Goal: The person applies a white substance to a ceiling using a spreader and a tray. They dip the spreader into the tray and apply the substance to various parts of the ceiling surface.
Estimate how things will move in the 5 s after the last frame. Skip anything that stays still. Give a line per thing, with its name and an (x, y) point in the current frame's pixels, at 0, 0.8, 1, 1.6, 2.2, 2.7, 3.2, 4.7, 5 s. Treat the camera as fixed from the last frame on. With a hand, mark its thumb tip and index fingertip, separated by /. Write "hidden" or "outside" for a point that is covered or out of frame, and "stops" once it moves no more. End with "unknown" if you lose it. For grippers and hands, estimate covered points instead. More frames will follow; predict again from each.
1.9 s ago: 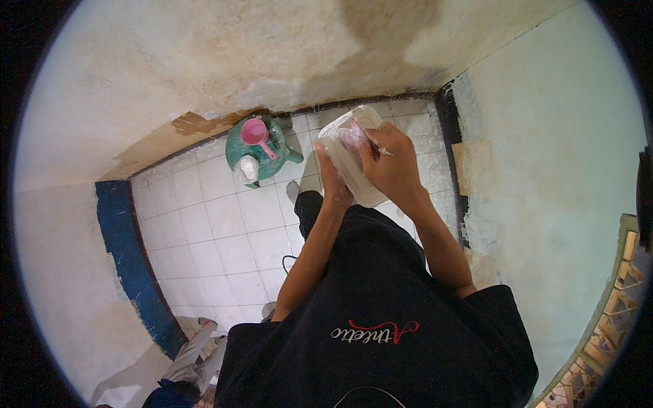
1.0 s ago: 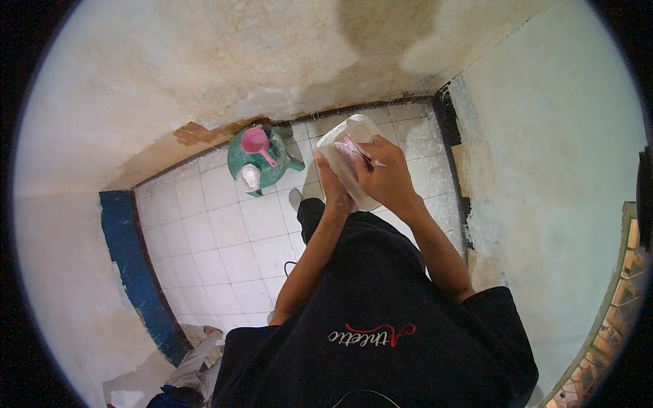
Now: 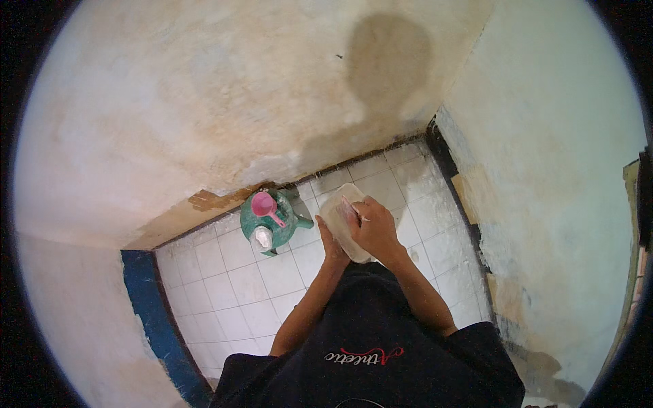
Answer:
translucent plastic tray: (345, 221) (346, 221) (350, 218) (340, 207) (339, 199) (352, 204) (349, 199) (347, 195) (353, 205)
red plastic spreader: (349, 212) (351, 213) (353, 211) (339, 197) (331, 187) (345, 194) (343, 192) (344, 139) (350, 122)
left hand: (315, 217)/(340, 201) (319, 215)/(341, 202) (320, 212)/(344, 201) (313, 202)/(333, 194) (314, 199)/(331, 194) (333, 205)/(346, 199) (330, 201)/(341, 196) (327, 201)/(334, 194) (333, 211)/(340, 204)
right hand: (350, 213)/(353, 212) (356, 223)/(360, 218) (361, 218)/(364, 214) (348, 202)/(349, 199) (336, 188)/(337, 186) (350, 195)/(352, 193) (350, 192)/(349, 190) (350, 132)/(344, 134) (350, 117)/(344, 121)

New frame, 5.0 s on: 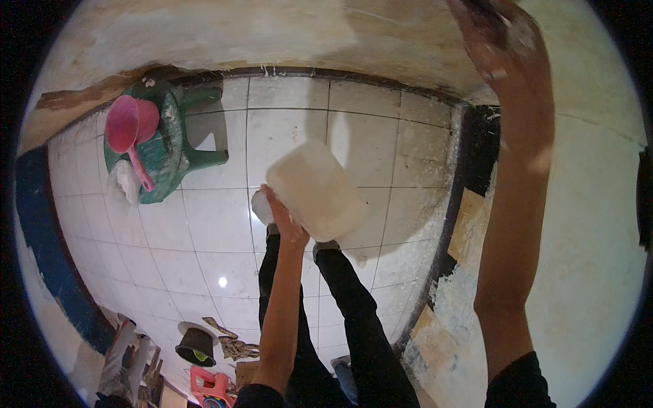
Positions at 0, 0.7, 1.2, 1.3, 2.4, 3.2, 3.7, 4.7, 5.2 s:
translucent plastic tray: (316, 190) (331, 212) (327, 204) (326, 203) (326, 204) (322, 200) (237, 259) (72, 270) (66, 213)
red plastic spreader: (477, 9) (428, 2) (405, 53) (402, 25) (492, 1) (522, 55) (375, 264) (59, 277) (69, 210)
left hand: (264, 189)/(288, 170) (290, 197)/(312, 186) (286, 193)/(307, 184) (284, 194)/(305, 184) (290, 194)/(309, 185) (276, 192)/(304, 178) (173, 254)/(214, 222) (58, 265)/(69, 238) (49, 209)/(71, 188)
right hand: (493, 0)/outside outside (454, 59)/(419, 39) (443, 21)/(418, 9) (526, 17)/outside (520, 66)/(511, 41) (433, 311)/(428, 262) (56, 279)/(55, 267) (66, 203)/(66, 199)

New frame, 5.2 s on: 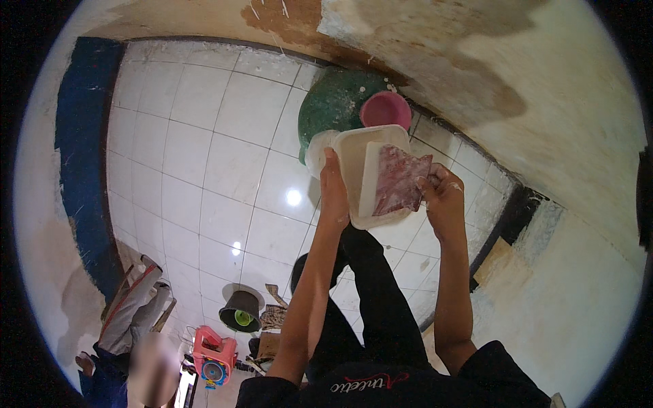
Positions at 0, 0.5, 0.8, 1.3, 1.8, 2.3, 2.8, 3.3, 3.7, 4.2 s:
translucent plastic tray: (371, 175) (341, 128) (312, 106) (267, 147) (289, 173) (297, 173) (303, 171) (310, 174) (310, 173) hidden
red plastic spreader: (394, 180) (371, 142) (368, 104) (369, 58) (356, 62) (359, 54) (375, 62) (397, 47) (354, 61) (379, 29)
left hand: (324, 152)/(349, 145) (294, 107)/(318, 109) (270, 84)/(297, 82) (229, 131)/(252, 124) (253, 164)/(273, 156) (261, 164)/(281, 155) (268, 162)/(289, 155) (275, 163)/(295, 157) (275, 161)/(296, 155) unknown
right hand: (418, 180)/(416, 176) (388, 164)/(391, 143) (377, 127)/(377, 115) (376, 58)/(375, 53) (373, 68)/(365, 63) (374, 49)/(367, 43) (392, 70)/(384, 64) (411, 57)/(407, 46) (369, 64)/(361, 56) (383, 37)/(381, 23)

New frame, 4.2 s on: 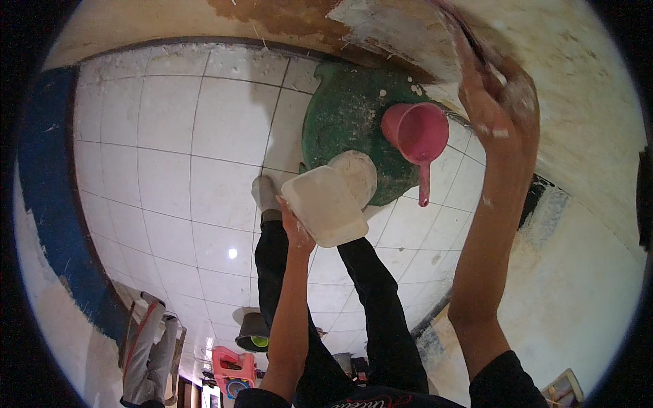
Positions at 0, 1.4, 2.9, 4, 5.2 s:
red plastic spreader: (459, 31) (405, 64) (361, 32) (411, 73) (429, 72)
right hand: (473, 49)/(456, 20) (423, 62)/(409, 52) (390, 33)/(375, 25) (437, 75)/(424, 68) (449, 76)/(441, 64)

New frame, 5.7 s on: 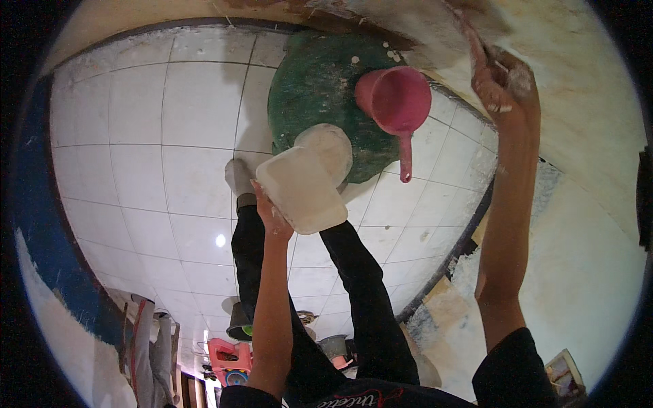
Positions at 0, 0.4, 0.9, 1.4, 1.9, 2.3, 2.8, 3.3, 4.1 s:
translucent plastic tray: (301, 190) (308, 187) (302, 185) (304, 185) (302, 188) (306, 185) (322, 178) (371, 184) (395, 152)
red plastic spreader: (468, 29) (381, 12) (419, 54) (499, 53) (469, 43) (445, 71) (522, 103) (428, 185) (439, 158)
left hand: (256, 183)/(280, 166) (258, 180)/(282, 163) (254, 179)/(279, 162) (254, 181)/(279, 164) (254, 183)/(277, 166) (259, 177)/(284, 160) (264, 168)/(290, 148) (288, 158)/(334, 134) (332, 112)/(364, 110)
right hand: (486, 42)/(457, 24) (404, 15)/(391, 11) (448, 56)/(425, 48) (510, 72)/(492, 54) (492, 58)/(477, 46) (465, 75)/(454, 65) (547, 124)/(524, 110) (458, 205)/(461, 191) (466, 179)/(458, 163)

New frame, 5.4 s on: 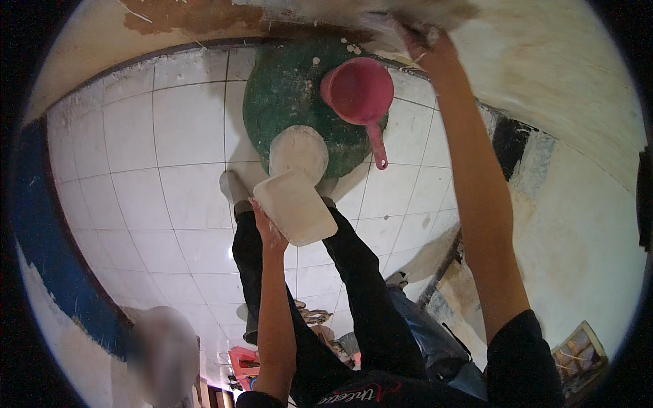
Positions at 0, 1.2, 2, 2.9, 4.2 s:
red plastic spreader: (396, 20) (507, 58) (513, 44) (533, 67) (464, 55)
right hand: (426, 22)/(409, 17) (534, 68)/(507, 47) (534, 52)/(505, 28) (554, 89)/(526, 53) (469, 63)/(455, 43)

